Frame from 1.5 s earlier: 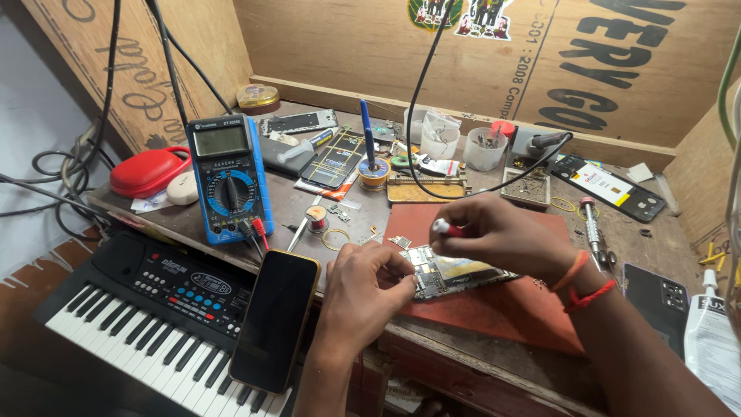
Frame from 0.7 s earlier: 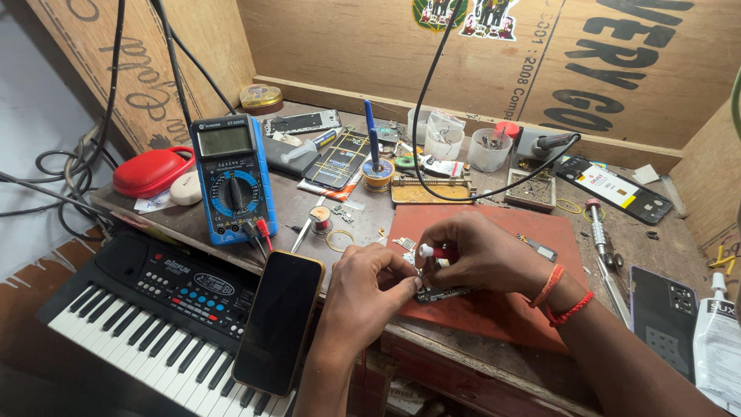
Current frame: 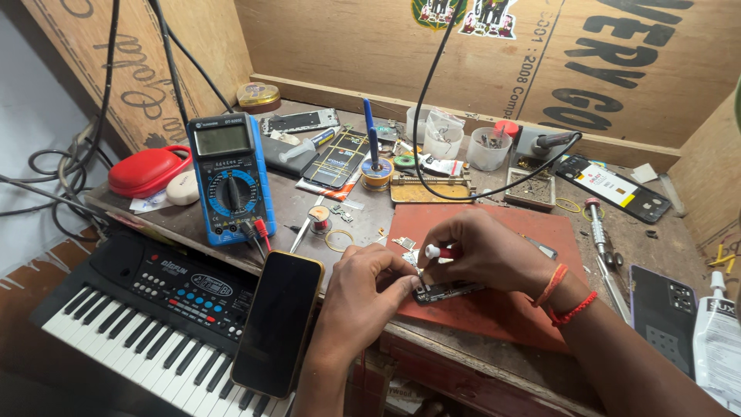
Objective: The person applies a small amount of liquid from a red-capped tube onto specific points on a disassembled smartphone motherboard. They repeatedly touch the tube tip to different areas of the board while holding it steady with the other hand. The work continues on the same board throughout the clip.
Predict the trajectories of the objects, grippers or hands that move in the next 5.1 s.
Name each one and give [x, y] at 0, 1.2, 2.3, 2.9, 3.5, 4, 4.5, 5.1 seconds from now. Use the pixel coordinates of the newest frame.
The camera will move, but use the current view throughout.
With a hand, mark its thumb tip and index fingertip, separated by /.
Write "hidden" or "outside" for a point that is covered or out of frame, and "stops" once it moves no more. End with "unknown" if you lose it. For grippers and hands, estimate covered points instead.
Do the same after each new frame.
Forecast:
red precision screwdriver with white cap: [443, 253] [443, 254] [440, 255] [445, 244] [443, 248] [442, 249] [443, 251] [482, 215]
right hand: [428, 281]/[430, 267] [433, 282]/[429, 264] [423, 283]/[427, 266] [427, 268]/[436, 258] [430, 273]/[434, 258] [426, 277]/[433, 258] [428, 277]/[445, 265] [457, 229]/[480, 230]

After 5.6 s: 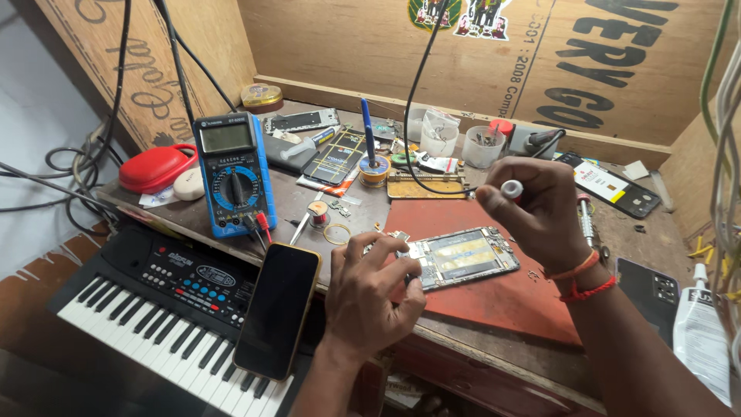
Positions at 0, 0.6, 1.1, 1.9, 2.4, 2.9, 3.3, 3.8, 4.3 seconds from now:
red precision screwdriver with white cap: [500, 195] [523, 195] [572, 178] [478, 200] [485, 207] [463, 234] [455, 241] [453, 235] [448, 239]
left hand: [414, 284]/[414, 273] [413, 300]/[409, 273] [414, 298]/[412, 282] [434, 334]/[435, 287] [433, 325]/[430, 280] [419, 282]/[398, 233] stops
right hand: [480, 191]/[493, 206] [565, 158]/[511, 188] [645, 135]/[568, 180] [459, 199]/[466, 238] [464, 220]/[464, 236] [442, 274]/[442, 257] [438, 278]/[438, 261] [440, 249]/[432, 246] [439, 252]/[432, 252]

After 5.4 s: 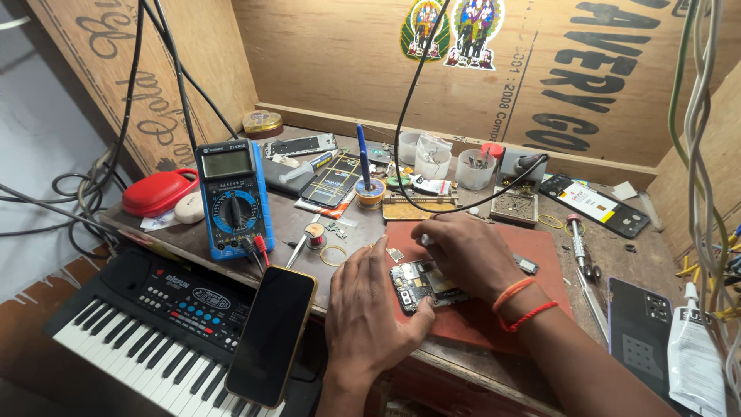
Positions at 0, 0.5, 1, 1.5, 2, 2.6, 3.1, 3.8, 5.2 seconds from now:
red precision screwdriver with white cap: [427, 241] [404, 250] [425, 248] [431, 262] [432, 259] [446, 256] [448, 261] [449, 264] [448, 268]
small silver metal bracket: [395, 254] [396, 257] [396, 261] [397, 265] [401, 270] [407, 273] [424, 282] hidden hidden
left hand: [426, 302]/[380, 232] [426, 304]/[379, 233] [407, 278]/[382, 238] [396, 266]/[393, 261] [399, 271]/[395, 265] [401, 268]/[398, 265] [393, 266]/[389, 248] [392, 276]/[394, 259] [394, 287]/[406, 280]
right hand: [422, 243]/[419, 236] [401, 255]/[395, 248] [408, 256]/[410, 247] [409, 268]/[408, 258] [409, 272]/[410, 262] [420, 281]/[408, 265] [432, 282]/[426, 275] [431, 285]/[419, 273] [433, 285]/[423, 278]

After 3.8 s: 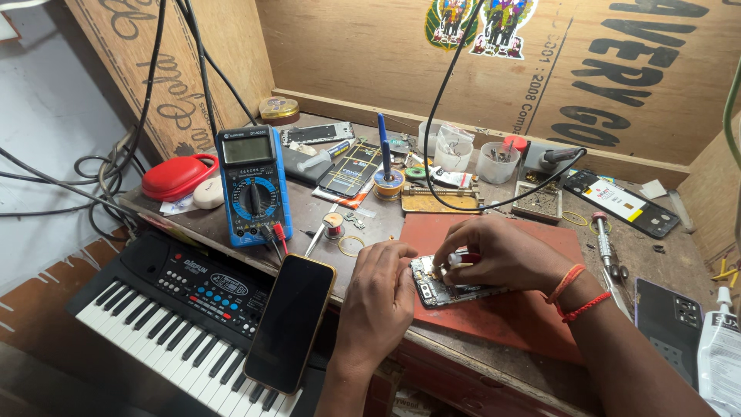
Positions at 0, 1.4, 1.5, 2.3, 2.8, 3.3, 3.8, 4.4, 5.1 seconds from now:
left hand: [408, 269]/[410, 251] [409, 280]/[421, 273] [411, 278]/[422, 275] [395, 277]/[415, 260] [395, 279]/[410, 263] [399, 279]/[411, 263] [398, 279]/[411, 263] [400, 280]/[412, 263] [404, 277]/[417, 273]
right hand: [447, 279]/[435, 266] [449, 278]/[439, 271] [448, 279]/[438, 272] [448, 278]/[441, 269] [445, 283]/[434, 276] [444, 284]/[429, 277] [445, 281]/[430, 271] [442, 279]/[430, 272] [462, 274]/[450, 272]

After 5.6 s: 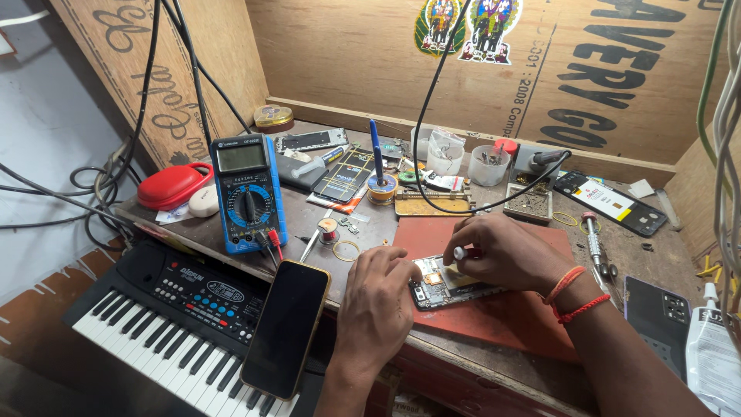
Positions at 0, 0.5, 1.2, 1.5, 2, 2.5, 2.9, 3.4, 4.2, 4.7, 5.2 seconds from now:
red precision screwdriver with white cap: [469, 253] [465, 256] [465, 261] [478, 241] [607, 200] [588, 233] [589, 237] [581, 255] [567, 263] [545, 247] [508, 247]
left hand: [404, 277]/[413, 275] [405, 286]/[427, 277] [400, 277]/[414, 261] [403, 280]/[424, 262] [427, 279]/[416, 248] [440, 302]/[407, 235] [434, 302]/[404, 237] [432, 302]/[403, 243] [435, 305]/[406, 240] [436, 317]/[407, 238] [435, 318]/[406, 235]
right hand: [463, 266]/[449, 261] [457, 271]/[445, 266] [456, 275]/[443, 273] [462, 254]/[452, 250] [659, 167]/[598, 172] [600, 178]/[575, 202] [588, 176]/[572, 205] [553, 295]/[564, 288] [555, 297]/[577, 304] [519, 276]/[523, 267] [481, 265]/[478, 260]

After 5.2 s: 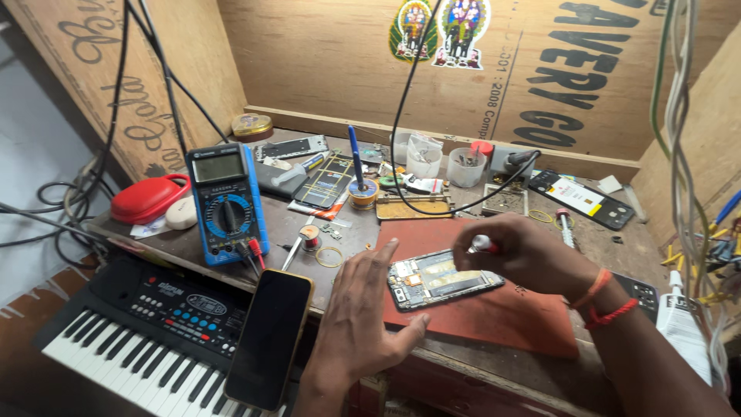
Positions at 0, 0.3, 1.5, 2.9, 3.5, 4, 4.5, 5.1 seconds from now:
red precision screwdriver with white cap: [489, 246] [431, 251] [425, 259] [416, 257] [416, 256] [420, 244] [399, 259] [399, 258]
left hand: [421, 320]/[389, 239] [415, 320]/[389, 239] [396, 288]/[390, 280] [391, 290]/[385, 283] [390, 288]/[383, 281] [381, 275]/[380, 264] [377, 278]/[358, 231] [377, 280]/[357, 230]
right hand: [464, 265]/[460, 260] [421, 269]/[419, 261] [401, 283]/[402, 262] [393, 284]/[400, 265] [392, 285]/[402, 264] [408, 259]/[411, 239] [399, 261]/[390, 240] [400, 265]/[390, 242]

